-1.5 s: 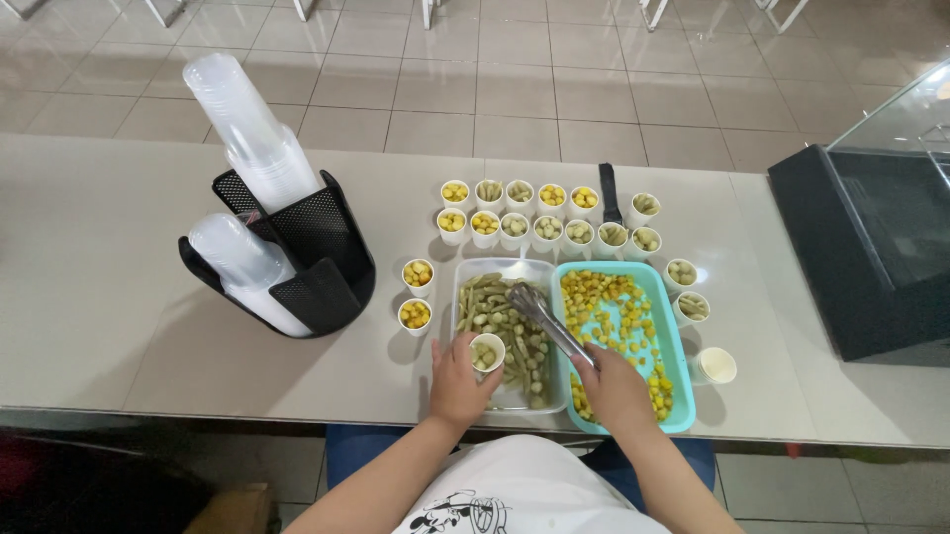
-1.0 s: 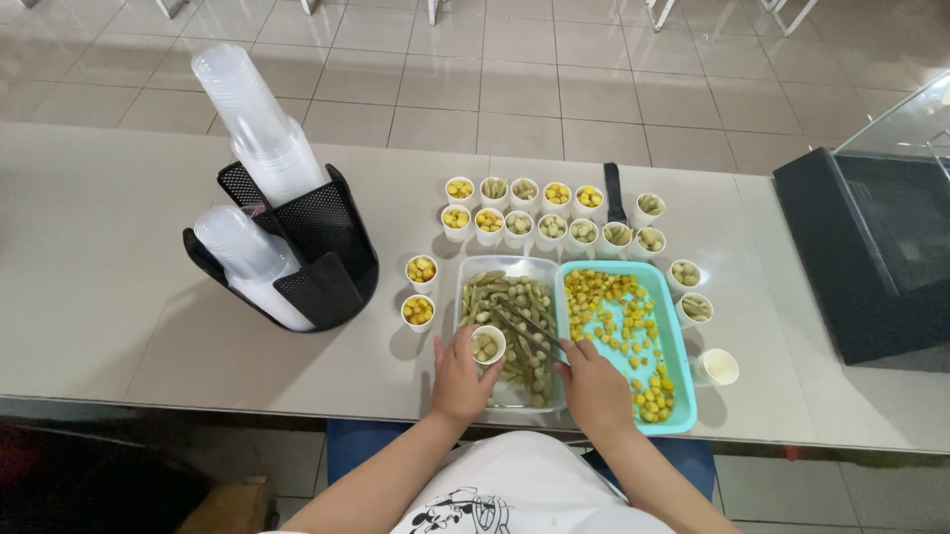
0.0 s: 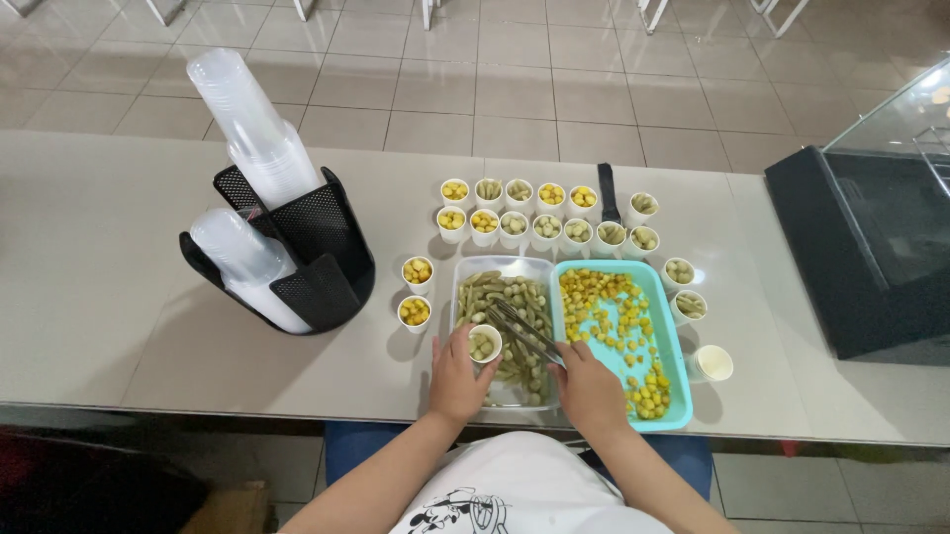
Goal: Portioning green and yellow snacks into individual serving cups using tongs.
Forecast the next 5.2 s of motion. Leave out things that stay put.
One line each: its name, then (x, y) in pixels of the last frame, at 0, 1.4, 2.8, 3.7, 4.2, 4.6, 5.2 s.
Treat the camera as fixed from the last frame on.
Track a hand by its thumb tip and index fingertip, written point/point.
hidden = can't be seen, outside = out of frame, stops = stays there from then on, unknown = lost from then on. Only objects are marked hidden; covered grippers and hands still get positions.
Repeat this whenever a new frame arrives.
metal tongs: (527, 332) (524, 397) (540, 375) (528, 358) (569, 331) (554, 327) (552, 323)
right hand: (553, 367)/(560, 347) (549, 391)/(563, 407) (567, 383)/(583, 401) (551, 386)/(548, 353) (596, 363)/(602, 337) (572, 357)/(580, 338) (575, 355)/(580, 336)

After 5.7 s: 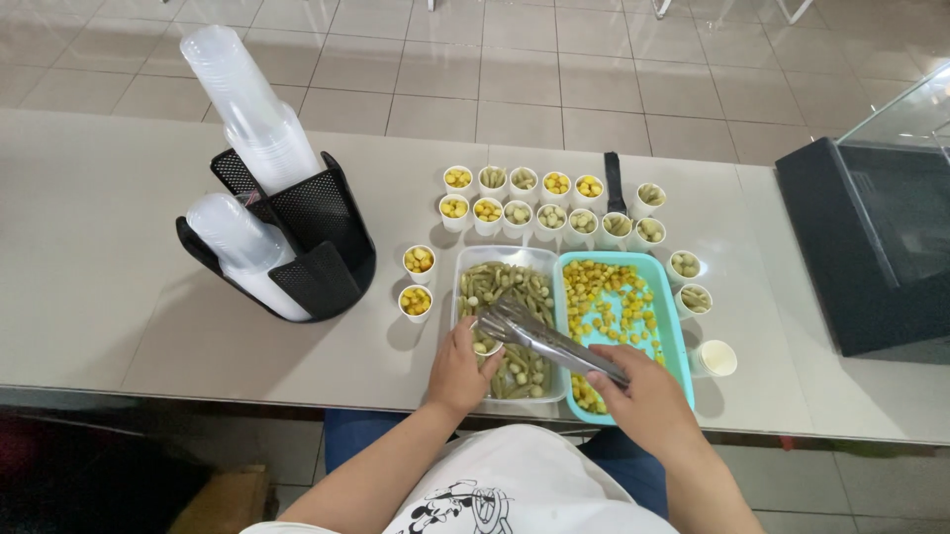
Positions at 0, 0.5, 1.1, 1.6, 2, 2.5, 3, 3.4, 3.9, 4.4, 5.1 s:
metal tongs: (549, 343) (548, 367) (526, 369) (563, 313) (549, 314) (535, 323) (555, 330) (562, 334) (556, 349) (515, 308) (541, 364)
right hand: (590, 373)/(593, 348) (573, 382)/(588, 396) (543, 366)/(535, 384) (595, 333)/(577, 340) (567, 349)/(579, 332) (557, 356)/(558, 332) (586, 362)/(590, 336) (601, 361)/(599, 362) (577, 371)/(591, 391) (535, 343)/(546, 339) (586, 394)/(573, 362)

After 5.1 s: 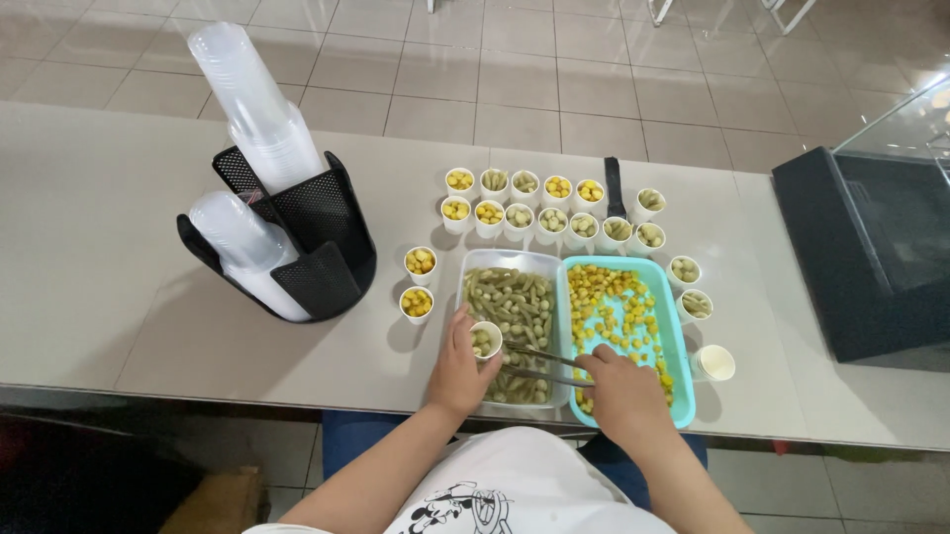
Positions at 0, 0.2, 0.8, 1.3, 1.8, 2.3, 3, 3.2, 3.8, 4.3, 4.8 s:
metal tongs: (543, 365) (566, 332) (544, 295) (539, 301) (554, 333) (570, 341) (522, 376) (526, 368) (561, 312) (537, 343) (528, 376)
right hand: (588, 395)/(576, 363) (599, 368)/(602, 337) (570, 337)/(567, 309) (571, 344)/(567, 322) (594, 368)/(592, 340) (600, 369)/(604, 353) (542, 390)/(548, 393) (541, 381)/(549, 380) (578, 352)/(589, 324) (547, 379)/(569, 367) (548, 406)/(549, 386)

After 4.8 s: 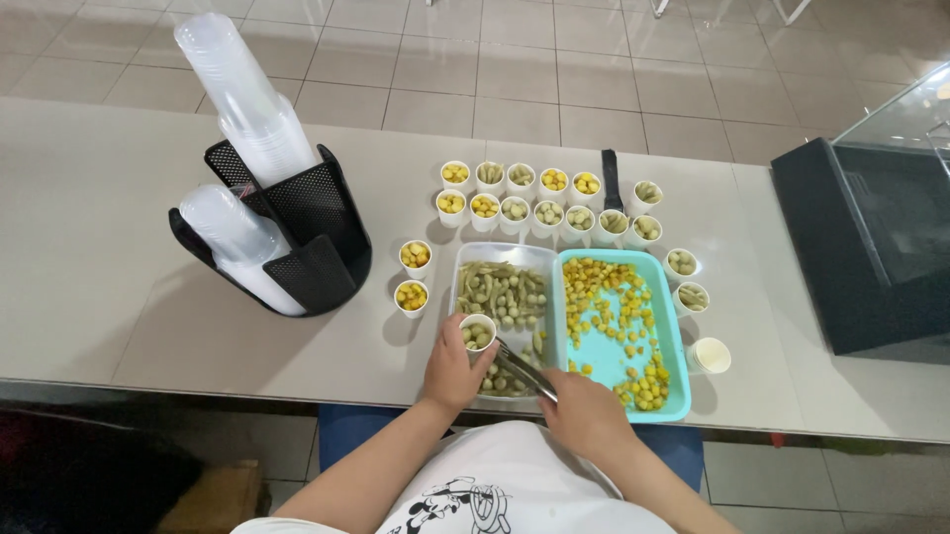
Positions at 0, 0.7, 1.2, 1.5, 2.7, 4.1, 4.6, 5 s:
metal tongs: (524, 371) (530, 343) (549, 343) (558, 327) (525, 345) (512, 320) (548, 327) (557, 321)
right hand: (543, 401)/(545, 381) (552, 373)/(554, 349) (581, 379)/(583, 347) (581, 361)/(591, 339) (551, 353)/(547, 372) (532, 339)/(516, 349) (570, 349)/(549, 354) (585, 348)/(564, 351)

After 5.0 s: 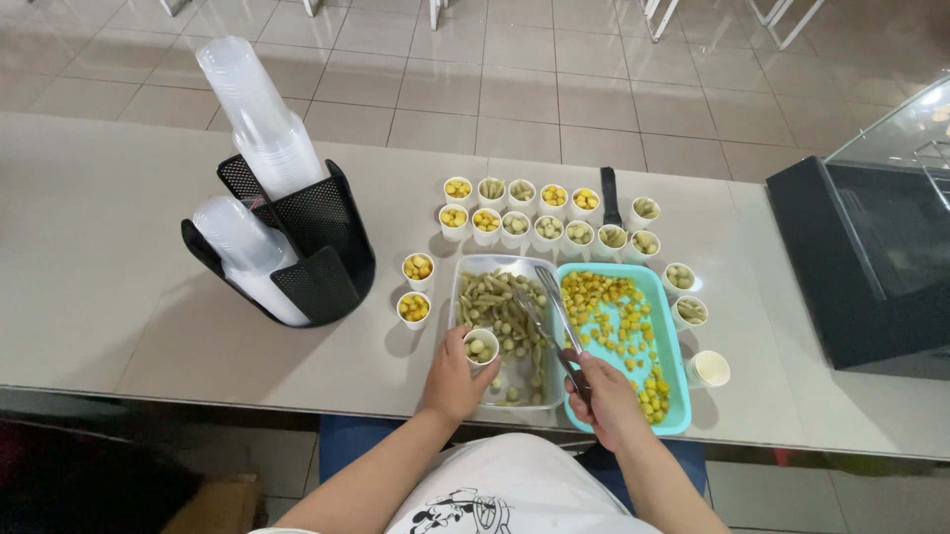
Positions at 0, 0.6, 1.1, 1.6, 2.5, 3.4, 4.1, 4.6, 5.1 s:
metal tongs: (558, 329) (534, 350) (539, 353) (553, 351) (543, 336) (532, 353) (536, 316) (528, 325) (552, 369)
right hand: (586, 356)/(566, 359) (562, 385)/(566, 360) (564, 388)/(567, 362) (581, 390)/(586, 363) (562, 378)/(571, 355) (547, 394)/(559, 356) (549, 349)/(564, 359) (536, 359)/(552, 338) (574, 395)/(583, 379)

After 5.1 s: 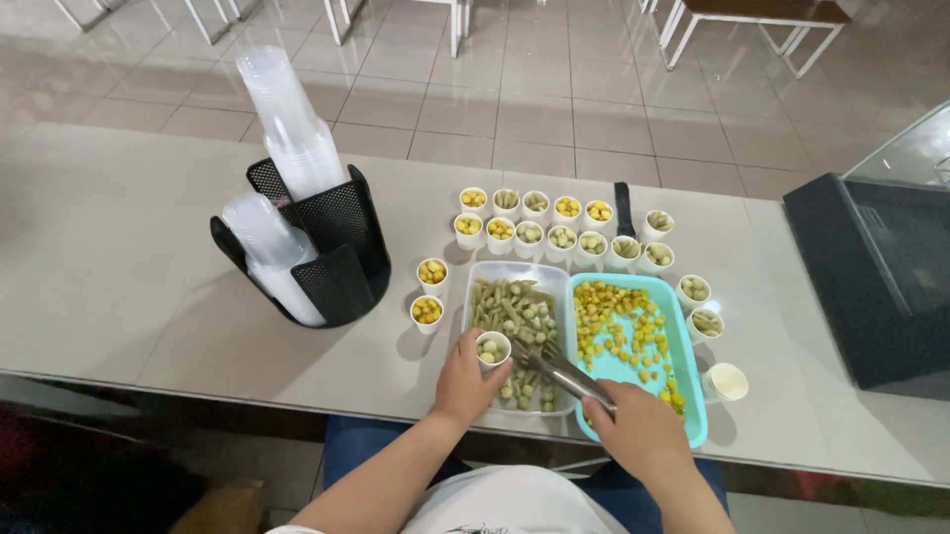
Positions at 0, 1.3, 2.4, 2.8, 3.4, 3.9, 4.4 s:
metal tongs: (567, 375) (544, 342) (552, 345) (565, 378) (581, 373) (545, 343) (524, 333)
right hand: (589, 401)/(598, 386) (569, 380)/(574, 357) (579, 384)/(583, 360) (599, 412)/(602, 385) (613, 399)/(616, 400) (566, 373)/(572, 386) (546, 367)/(556, 343)

